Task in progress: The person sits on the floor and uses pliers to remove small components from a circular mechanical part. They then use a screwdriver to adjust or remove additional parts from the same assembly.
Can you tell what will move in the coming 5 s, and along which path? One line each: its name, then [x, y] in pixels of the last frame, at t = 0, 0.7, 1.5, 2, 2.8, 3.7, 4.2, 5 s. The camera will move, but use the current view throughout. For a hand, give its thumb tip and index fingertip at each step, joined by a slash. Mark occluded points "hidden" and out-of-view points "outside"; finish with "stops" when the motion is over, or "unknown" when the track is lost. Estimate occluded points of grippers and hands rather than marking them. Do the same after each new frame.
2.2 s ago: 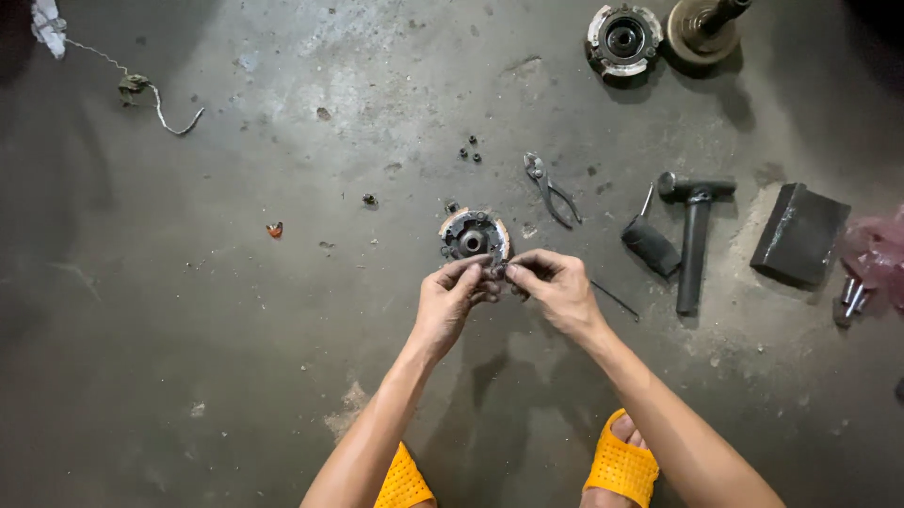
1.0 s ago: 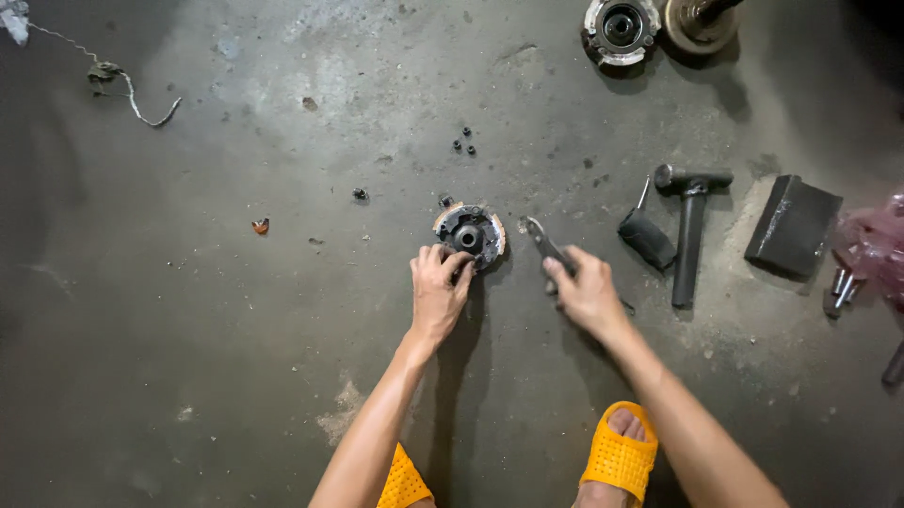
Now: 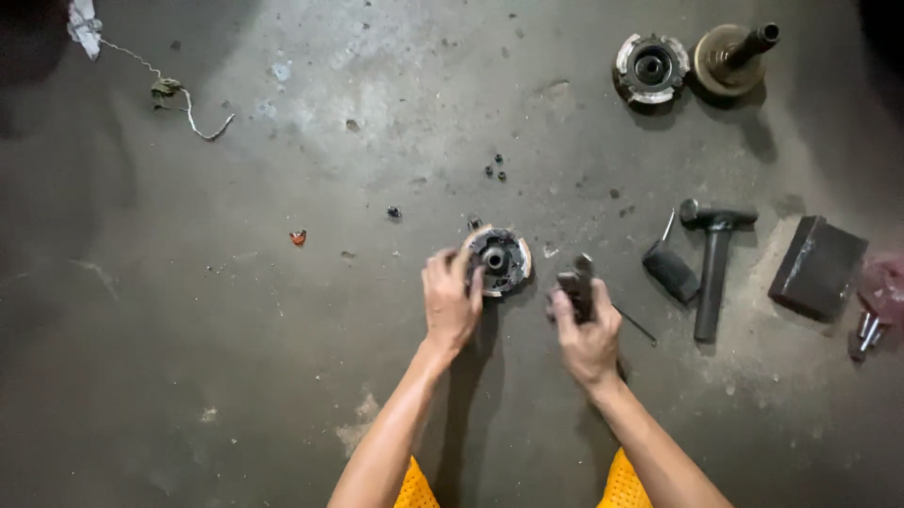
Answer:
dark-handled pliers: [578, 285] [540, 258] [563, 305] [551, 306] [526, 293] [562, 305] [542, 282] [555, 282]
small black spring clip: [475, 223] [440, 291] [496, 282] hidden hidden hidden hidden hidden
left hand: [483, 266]/[471, 251] [449, 298]/[449, 291] [488, 281]/[486, 280] [500, 280]/[499, 278] [505, 283]/[505, 281] [398, 232]/[398, 217] [513, 305]/[505, 272] [513, 308]/[515, 301]
right hand: [559, 290]/[553, 290] [530, 269]/[529, 272] [544, 316]/[538, 333] [547, 315]/[533, 334] [529, 308]/[536, 314] [550, 323]/[549, 339] [511, 295]/[518, 303] [532, 298]/[533, 307]

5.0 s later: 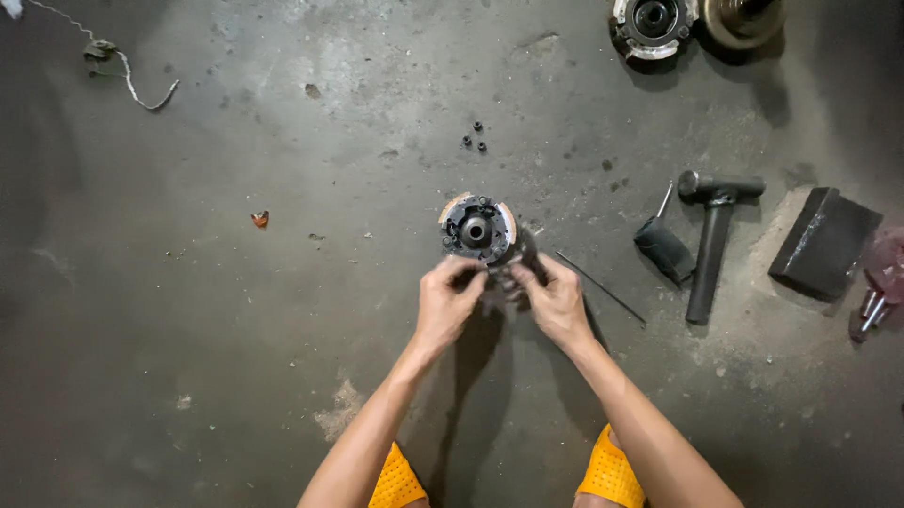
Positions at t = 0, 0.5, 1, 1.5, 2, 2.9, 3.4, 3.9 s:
dark-handled pliers: [527, 253] [520, 271] [518, 268] [517, 272] [519, 264] [501, 247] [524, 235] [529, 274]
left hand: [487, 278]/[489, 271] [477, 259]/[477, 254] [482, 265]/[478, 260] stops
right hand: [505, 267]/[507, 277] [514, 286]/[509, 302] [517, 281]/[511, 296] [520, 289]/[513, 299] [517, 273]/[522, 287] [504, 271]/[518, 272] [520, 256]/[524, 268] [524, 290]/[520, 302]

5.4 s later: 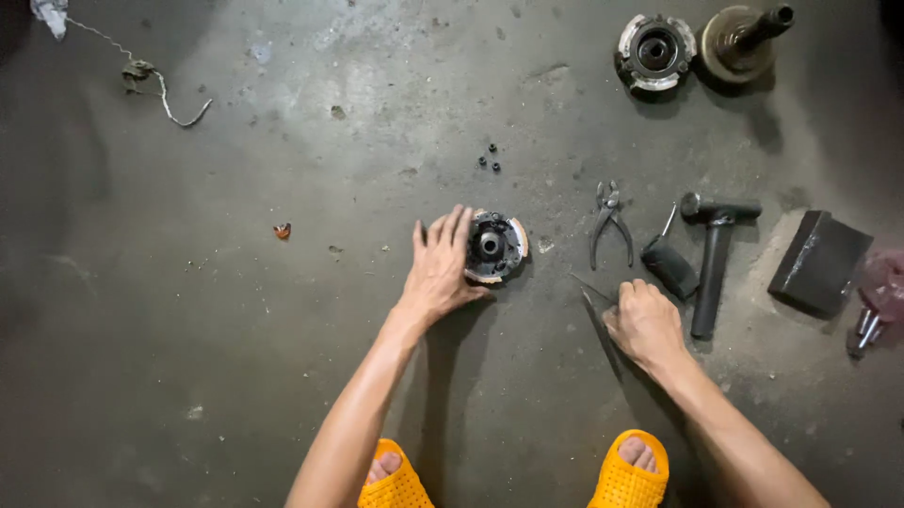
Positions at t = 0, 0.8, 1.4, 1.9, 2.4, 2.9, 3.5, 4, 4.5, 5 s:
round clutch assembly with copper-edged shoes: [492, 247] [514, 277] [518, 278] [516, 284] [519, 292] [532, 273] [539, 281] stops
thin metal rod screwdriver: [599, 292] [518, 257] [493, 285] [484, 280] [515, 275] [550, 270] [527, 295] [520, 286] [516, 280] [512, 250]
left hand: [484, 292]/[467, 210] [489, 294]/[474, 258] [501, 284]/[490, 261] [506, 286]/[491, 272] [502, 283]/[493, 279] [535, 302]/[499, 270] [519, 289]/[508, 261] [521, 284]/[510, 267] [521, 284]/[506, 269] [518, 274]/[508, 266]
right hand: [619, 315]/[627, 302] [539, 274]/[547, 269] [528, 303]/[528, 300] [529, 292]/[531, 288] [532, 267]/[542, 263] [578, 269]/[585, 268] [556, 300]/[556, 296] [550, 307]/[544, 301] [551, 291]/[549, 293] [523, 279]/[534, 278]

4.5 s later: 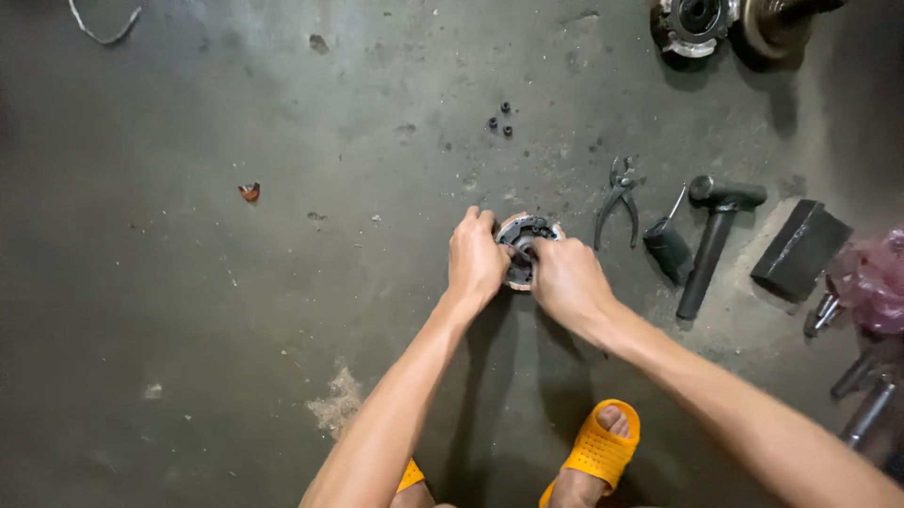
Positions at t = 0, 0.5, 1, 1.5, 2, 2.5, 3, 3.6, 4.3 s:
thin metal rod screwdriver: [525, 253] [520, 215] [514, 177] [616, 302] [561, 238] [543, 241] [538, 249] [534, 262] hidden
left hand: [507, 254]/[494, 237] [501, 242]/[492, 233] [500, 247]/[491, 237] [518, 286]/[542, 216] [523, 296]/[497, 254] [520, 254]/[510, 225] [518, 259]/[508, 234] [518, 256]/[503, 238] [505, 245]/[499, 233]
right hand: [542, 264]/[539, 265] [515, 249]/[525, 249] [479, 231]/[490, 229] [600, 296]/[603, 284] [564, 244]/[572, 245] [560, 246]/[559, 245] [556, 250]/[556, 252] [543, 272]/[536, 264] [508, 228]/[512, 239]

